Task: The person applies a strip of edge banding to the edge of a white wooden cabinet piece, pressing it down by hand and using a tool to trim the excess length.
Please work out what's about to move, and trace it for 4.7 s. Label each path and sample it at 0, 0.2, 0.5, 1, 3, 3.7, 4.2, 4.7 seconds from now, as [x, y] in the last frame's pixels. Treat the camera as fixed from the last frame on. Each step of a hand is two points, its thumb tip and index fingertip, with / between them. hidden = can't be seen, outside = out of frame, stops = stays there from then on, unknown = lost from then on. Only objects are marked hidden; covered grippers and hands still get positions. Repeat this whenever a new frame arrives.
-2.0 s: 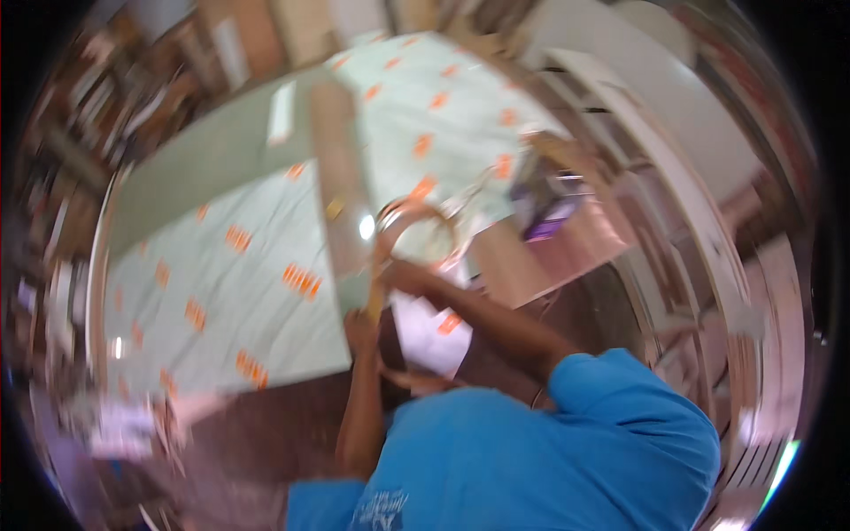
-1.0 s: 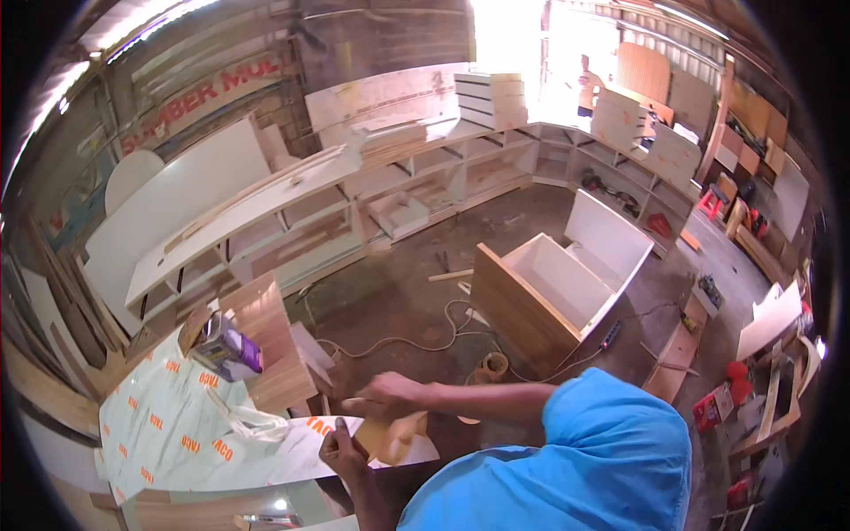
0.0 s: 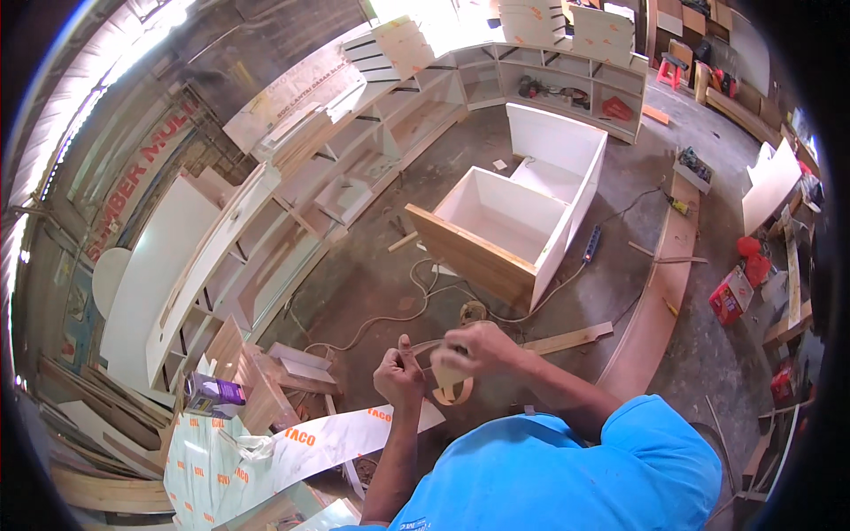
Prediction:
tan wood-grain edge banding strip: [449, 378] [485, 334] [515, 341] [464, 338] [356, 463] [348, 374] [424, 371] [475, 324]
left hand: [405, 339]/[408, 367] [427, 337]/[426, 358] [437, 327]/[432, 350] [451, 345]/[447, 351] [234, 447]/[280, 455] unknown
right hand: [445, 360]/[455, 354] [459, 376]/[456, 359] [456, 356]/[457, 345] [470, 322]/[476, 312] outside [428, 354]/[418, 352] [460, 309]/[452, 303] [471, 387]/[471, 379]

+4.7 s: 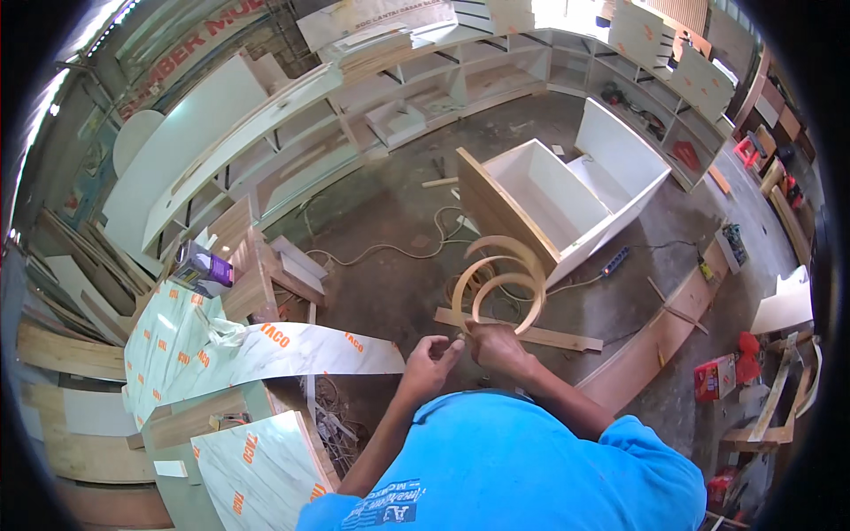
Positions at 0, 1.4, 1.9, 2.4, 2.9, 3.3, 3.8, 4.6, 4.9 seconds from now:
tan wood-grain edge banding strip: [498, 279] [375, 283] [384, 278] [386, 229] [344, 184] [320, 171] [298, 141] [287, 111] [307, 93]
left hand: [462, 343]/[453, 347] [308, 272]/[326, 270] [312, 272]/[332, 268] [335, 210]/[359, 208] [275, 198]/[287, 197] [263, 179]/[274, 183] [253, 153]/[261, 158] [266, 114]/[274, 117] [255, 112]/[263, 114]
right hand: [469, 341]/[472, 333] [471, 258]/[475, 278] [545, 268]/[564, 280] [399, 220]/[406, 243] [356, 163]/[367, 168] [327, 164]/[337, 164] [293, 132]/[300, 133] [287, 108]/[289, 112] [280, 111]/[282, 112]

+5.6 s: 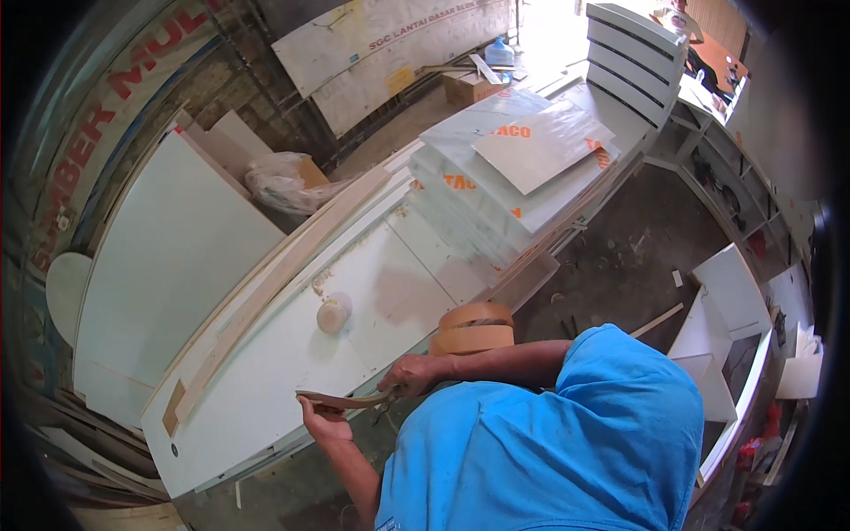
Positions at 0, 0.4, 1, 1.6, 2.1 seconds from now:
tan wood-grain edge banding strip: [467, 332] [501, 330] [483, 347] [480, 320] [404, 365]
left hand: [299, 397]/[314, 391] [314, 374]/[337, 382] [342, 365]/[344, 367] [399, 345]/[405, 344] [357, 389]/[364, 408]
right hand: [398, 396]/[383, 392] [423, 383]/[415, 379] [426, 412]/[415, 406] [413, 337]/[437, 350] [404, 315]/[431, 335]

